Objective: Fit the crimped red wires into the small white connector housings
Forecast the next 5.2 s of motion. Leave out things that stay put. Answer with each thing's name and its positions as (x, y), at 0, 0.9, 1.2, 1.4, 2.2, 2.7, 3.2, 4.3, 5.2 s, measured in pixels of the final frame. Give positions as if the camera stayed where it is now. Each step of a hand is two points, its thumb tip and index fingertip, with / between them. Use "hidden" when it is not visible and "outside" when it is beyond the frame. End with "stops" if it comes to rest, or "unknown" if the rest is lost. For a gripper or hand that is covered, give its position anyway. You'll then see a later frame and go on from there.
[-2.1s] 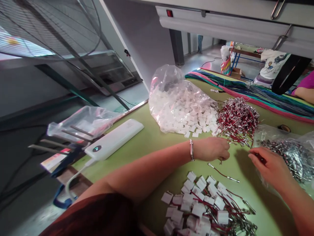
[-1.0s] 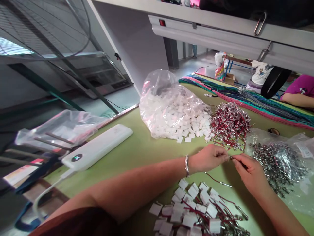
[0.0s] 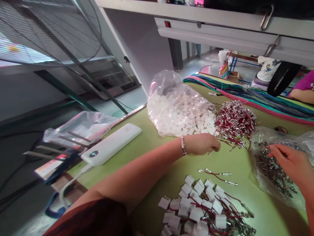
red wire with metal ends: (214, 148) (230, 146) (235, 153) (236, 155) (221, 168) stops
red wire with metal ends: hidden hidden hidden hidden hidden (223, 137) (239, 160) (234, 155) (225, 169)
left hand: (210, 149)/(216, 154) (232, 148)/(232, 153) (235, 154)/(234, 162) (233, 156)/(232, 162) (224, 156)/(216, 161) (223, 138)/(218, 144) unknown
right hand: (269, 148)/(266, 150) (253, 153)/(253, 154) (239, 154)/(238, 156) (237, 156)/(238, 161) (240, 156)/(236, 154) (241, 159)/(239, 159) (238, 155)/(238, 157) (239, 157)/(235, 159) (242, 150)/(238, 149)

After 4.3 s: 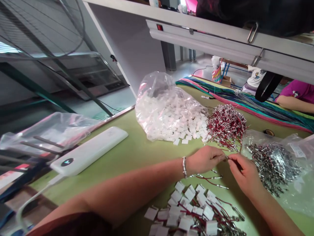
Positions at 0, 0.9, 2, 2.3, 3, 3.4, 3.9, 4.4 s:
red wire with metal ends: (226, 158) (217, 173) (210, 170) (210, 170) (210, 170) hidden hidden hidden
red wire with metal ends: (223, 149) (224, 150) (231, 148) (224, 144) (226, 157) (225, 163) (216, 168) (216, 168)
red wire with metal ends: hidden hidden hidden hidden hidden hidden (231, 149) (219, 148)
left hand: (224, 157)/(221, 166) (222, 167)/(212, 170) (225, 148)/(225, 153) (221, 144)/(223, 148) (225, 157)/(223, 164) (218, 164)/(218, 168) (223, 164)/(214, 167) (219, 149)/(214, 156)
right hand: (231, 160)/(228, 162) (234, 153)/(230, 152) (238, 156)/(235, 156) (250, 159)/(251, 162) (230, 160)/(226, 160) (228, 168)/(226, 174) (236, 151)/(234, 151) (238, 152)/(238, 154)

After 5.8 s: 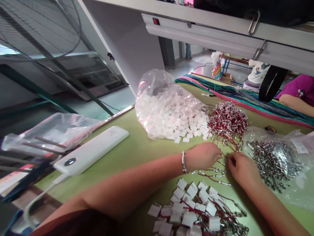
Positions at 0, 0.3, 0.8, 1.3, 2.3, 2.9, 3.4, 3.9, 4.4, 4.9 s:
red wire with metal ends: (223, 156) (222, 165) (214, 171) (214, 171) hidden hidden hidden hidden hidden hidden
red wire with metal ends: hidden hidden (223, 147) (221, 152) (228, 155) (220, 166) (214, 165) stops
left hand: (220, 155)/(215, 163) (220, 164)/(218, 171) (224, 149)/(220, 158) (224, 154)/(223, 160) (226, 156)/(223, 165) (226, 167)/(218, 167) (224, 154)/(221, 159) (224, 156)/(223, 159) (225, 149)/(223, 155) (224, 143)/(225, 147)
right hand: (231, 159)/(231, 163) (234, 155)/(234, 160) (259, 161)/(259, 164) (256, 156)/(256, 160) (230, 156)/(230, 157) (237, 152)/(237, 155) (235, 158)/(235, 162) (237, 156)/(238, 159) (243, 152)/(244, 154) (234, 151)/(234, 154)

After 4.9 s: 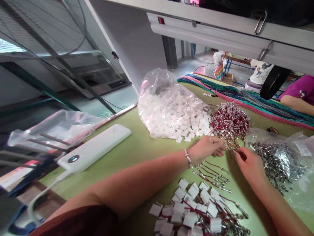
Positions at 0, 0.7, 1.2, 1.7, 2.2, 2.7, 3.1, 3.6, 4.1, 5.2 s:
red wire with metal ends: hidden hidden hidden hidden (232, 147) (235, 149) (234, 141) (223, 139) (231, 154) (218, 172)
left hand: (226, 143)/(227, 148) (226, 142)/(225, 143) (223, 133)/(220, 138) (218, 129)/(214, 134) (216, 128)/(213, 133) (221, 134)/(223, 124) (222, 133)/(226, 136) (223, 139)/(225, 145) (229, 155)/(227, 161) (226, 159)/(218, 165)
right hand: (236, 152)/(235, 155) (230, 155)/(231, 157) (229, 155)/(226, 150) (238, 149)/(237, 150) (234, 152)/(235, 158) (240, 149)/(239, 156) (243, 152)/(239, 152) (253, 150)/(252, 153) (235, 157)/(231, 157) (238, 153)/(236, 153)

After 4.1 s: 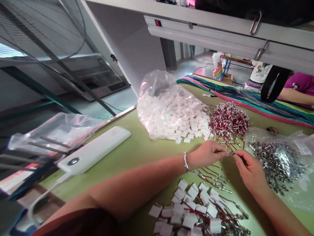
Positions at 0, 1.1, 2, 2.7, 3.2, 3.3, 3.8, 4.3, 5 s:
red wire with metal ends: (231, 153) (217, 172) (217, 172) hidden hidden hidden hidden hidden hidden
red wire with metal ends: hidden (232, 150) (224, 147) (229, 156) (226, 166) (225, 167) (217, 168) (217, 168) hidden
red wire with metal ends: hidden hidden hidden hidden hidden hidden (222, 142) (222, 140) (231, 155)
left hand: (228, 155)/(226, 161) (226, 159)/(217, 165) (223, 148)/(223, 153) (227, 156)/(224, 163) (220, 165)/(219, 168) (220, 166)/(219, 168) (220, 148)/(218, 152) (221, 141)/(221, 143) (230, 156)/(226, 165)
right hand: (234, 157)/(231, 157) (238, 152)/(236, 153) (253, 157)/(253, 159) (232, 159)/(230, 161) (231, 166)/(231, 175) (231, 167)/(232, 175) (252, 155)/(251, 160) (255, 161)/(254, 165) (235, 156)/(234, 157)

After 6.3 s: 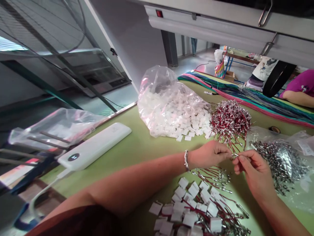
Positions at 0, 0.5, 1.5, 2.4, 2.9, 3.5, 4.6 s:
red wire with metal ends: (234, 155) (229, 147) (235, 152) (230, 160) hidden hidden hidden
bunch of red wires with metal clips: (213, 177) (213, 177) (213, 177) (213, 177) (213, 176) (228, 167) (220, 165)
left hand: (231, 157)/(230, 163) (229, 139)/(228, 148) (230, 152)/(227, 159) (221, 158)/(222, 162) (204, 175)/(217, 158) (218, 162)/(219, 160) (215, 150)/(212, 151)
right hand: (240, 157)/(238, 157) (240, 154)/(234, 154) (242, 154)/(237, 153) (233, 159)/(233, 168) (232, 166)/(230, 168) (242, 167)/(238, 169) (226, 174)/(226, 168)

